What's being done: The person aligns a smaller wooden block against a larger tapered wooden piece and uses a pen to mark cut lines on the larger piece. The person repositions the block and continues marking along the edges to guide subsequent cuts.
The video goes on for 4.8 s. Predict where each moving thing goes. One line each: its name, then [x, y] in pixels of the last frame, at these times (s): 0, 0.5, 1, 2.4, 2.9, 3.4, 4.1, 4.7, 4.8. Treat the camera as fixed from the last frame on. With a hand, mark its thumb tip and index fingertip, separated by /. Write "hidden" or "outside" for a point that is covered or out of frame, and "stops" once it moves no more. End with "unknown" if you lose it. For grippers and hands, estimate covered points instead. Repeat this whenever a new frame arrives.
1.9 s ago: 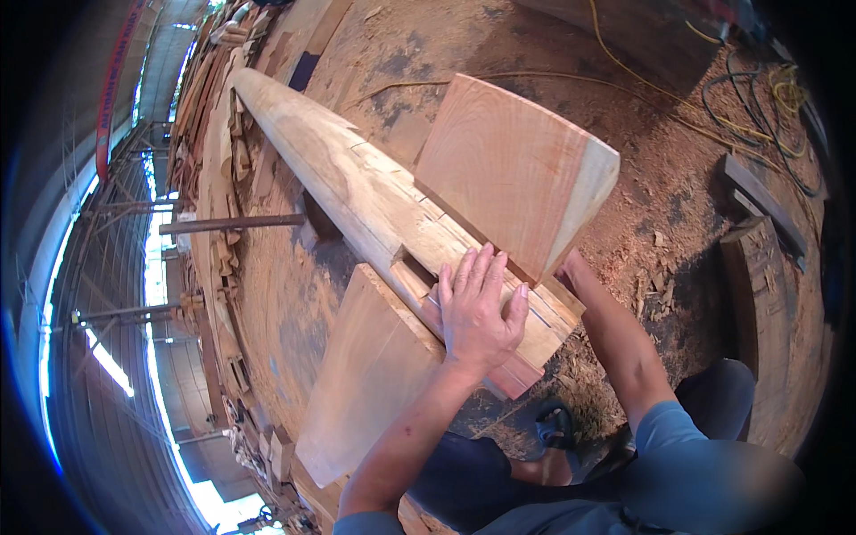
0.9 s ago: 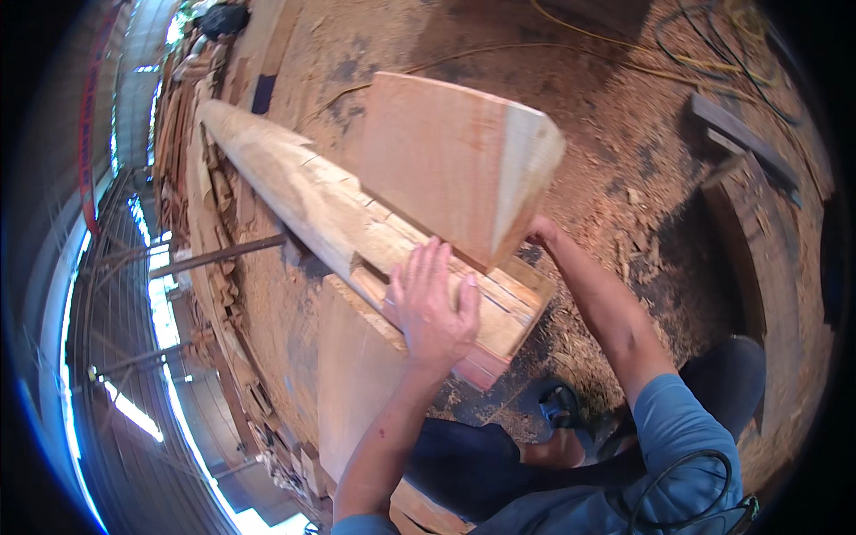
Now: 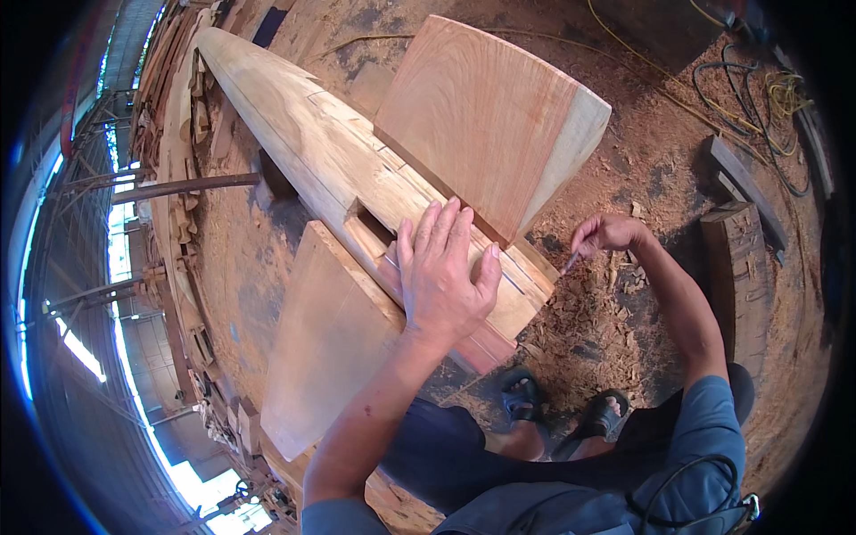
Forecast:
dark marking pen: [572, 261] [550, 244] [528, 227] [582, 241] [569, 224] [557, 208] [561, 214] [564, 220] [559, 207]
right hand: [578, 246]/[571, 246] [486, 181]/[484, 178] [536, 226]/[531, 226] [584, 231]/[589, 237] [517, 178]/[514, 176] [544, 201]/[539, 198] [503, 184]/[498, 181] [575, 213]/[573, 216] [556, 197]/[554, 201]

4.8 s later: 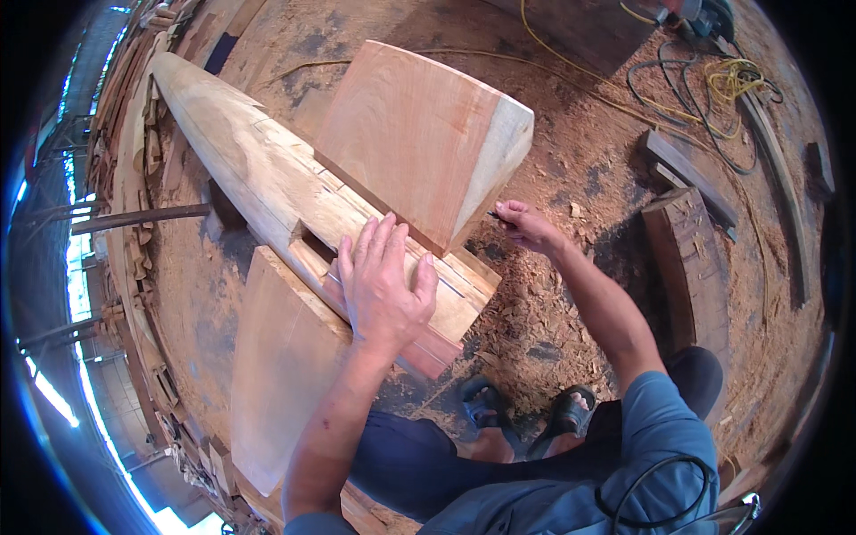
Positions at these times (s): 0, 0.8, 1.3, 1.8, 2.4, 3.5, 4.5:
dark marking pen: [499, 217] hidden hidden [470, 241] [498, 252] [373, 191] [490, 274]
left hand: [423, 258]/[402, 225] [430, 266]/[406, 229] [421, 262]/[400, 226] [414, 257]/[395, 225] [419, 250]/[400, 221] [277, 295]/[257, 289] [276, 289]/[254, 283]
right hand: [495, 207]/[494, 211] [430, 195]/[424, 187] [457, 218]/[446, 210] [486, 242]/[477, 241] [508, 253]/[505, 252] [365, 196]/[362, 185] [469, 280]/[476, 273]

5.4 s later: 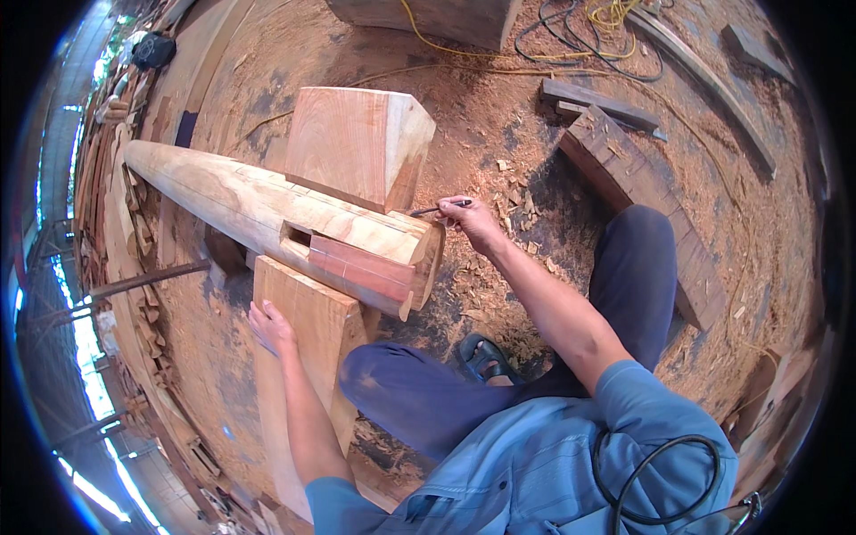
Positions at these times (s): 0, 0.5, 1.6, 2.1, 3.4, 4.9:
dark marking pen: [439, 209] [432, 204] [426, 201] [425, 205] [439, 202] [464, 73]
right hand: [441, 200]/[438, 201] [433, 196]/[428, 199] [428, 192]/[420, 197] [426, 197]/[420, 205] [438, 195]/[429, 200] [460, 73]/[455, 63]

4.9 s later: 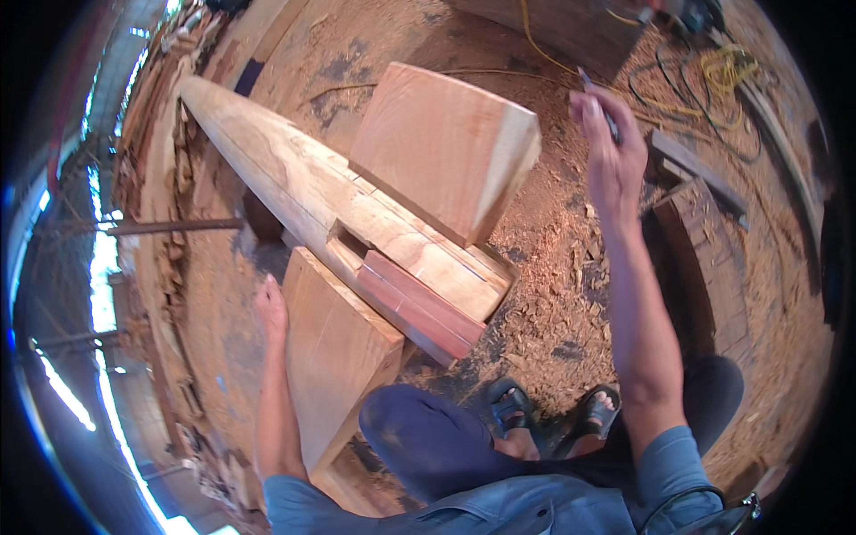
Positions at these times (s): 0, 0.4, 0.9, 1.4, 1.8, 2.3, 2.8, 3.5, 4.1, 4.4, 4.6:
dark marking pen: [599, 107] [541, 90] [483, 79] [440, 74] [445, 90] [446, 82] [450, 81] [455, 79] [387, 147] [401, 150] [403, 150]
left hand: [272, 277]/[278, 289] [290, 279]/[297, 288] [307, 292]/[309, 290] [274, 255]/[267, 251] [250, 150]/[233, 179] [251, 160]/[238, 148] [240, 147]/[229, 169] [255, 146]/[231, 170] stops
right hand: [596, 106]/[590, 91] [398, 52]/[427, 55] [418, 70]/[446, 69] [424, 86]/[444, 87] [437, 99]/[449, 92] [438, 96]/[457, 93] [443, 91]/[465, 90] [443, 96]/[466, 95] [379, 149]/[392, 157] [395, 151]/[405, 155] [397, 156]/[404, 159]

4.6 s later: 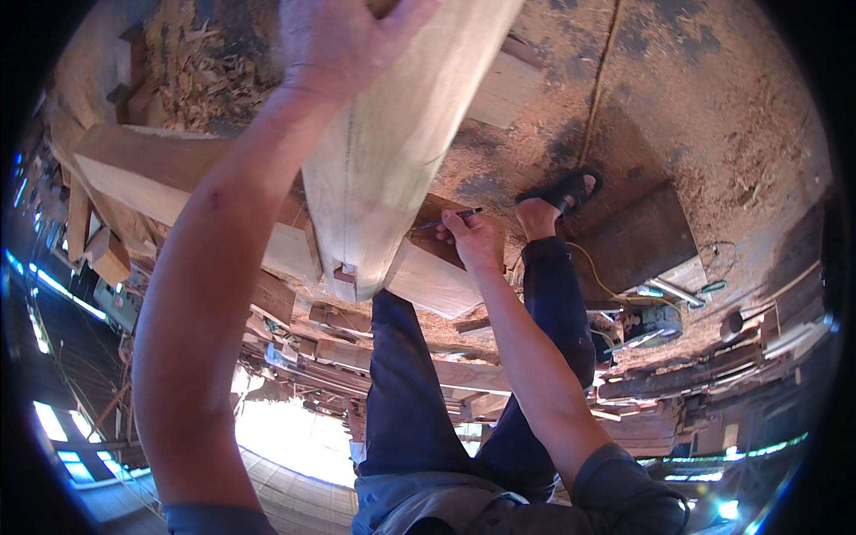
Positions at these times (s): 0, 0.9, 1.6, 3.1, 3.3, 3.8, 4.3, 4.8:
dark marking pen: [448, 219] [453, 214] [467, 217] [438, 244] [436, 228] [434, 224] [435, 296] [418, 276]
right hand: [442, 210]/[439, 220] [440, 209]/[435, 212] [463, 215]/[459, 214] [444, 250]/[433, 233] [444, 235]/[425, 219] [439, 233]/[423, 217] [434, 297]/[430, 269] [410, 274]/[420, 253]

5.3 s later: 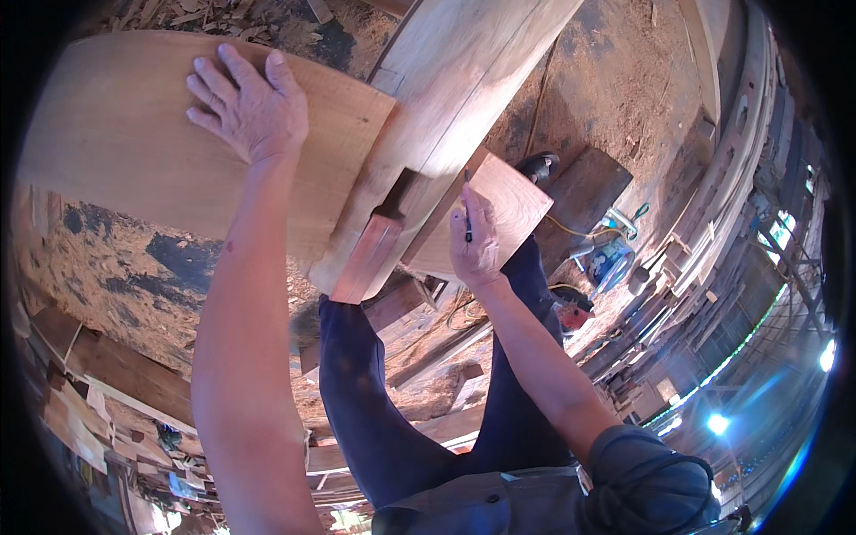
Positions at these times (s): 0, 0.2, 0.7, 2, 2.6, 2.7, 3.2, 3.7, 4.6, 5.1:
dark marking pen: [467, 214] [415, 293] [404, 302] [496, 338] [498, 329] [499, 329] [476, 341] [467, 371] [397, 388] [332, 421]
right hand: [456, 214]/[466, 187] [407, 286]/[411, 266] [396, 302]/[401, 275] [475, 365]/[491, 341] [489, 354]/[498, 335] [490, 355]/[499, 336] [460, 364]/[475, 344] [439, 389]/[462, 366] [384, 400]/[396, 382] [321, 424]/[333, 411]

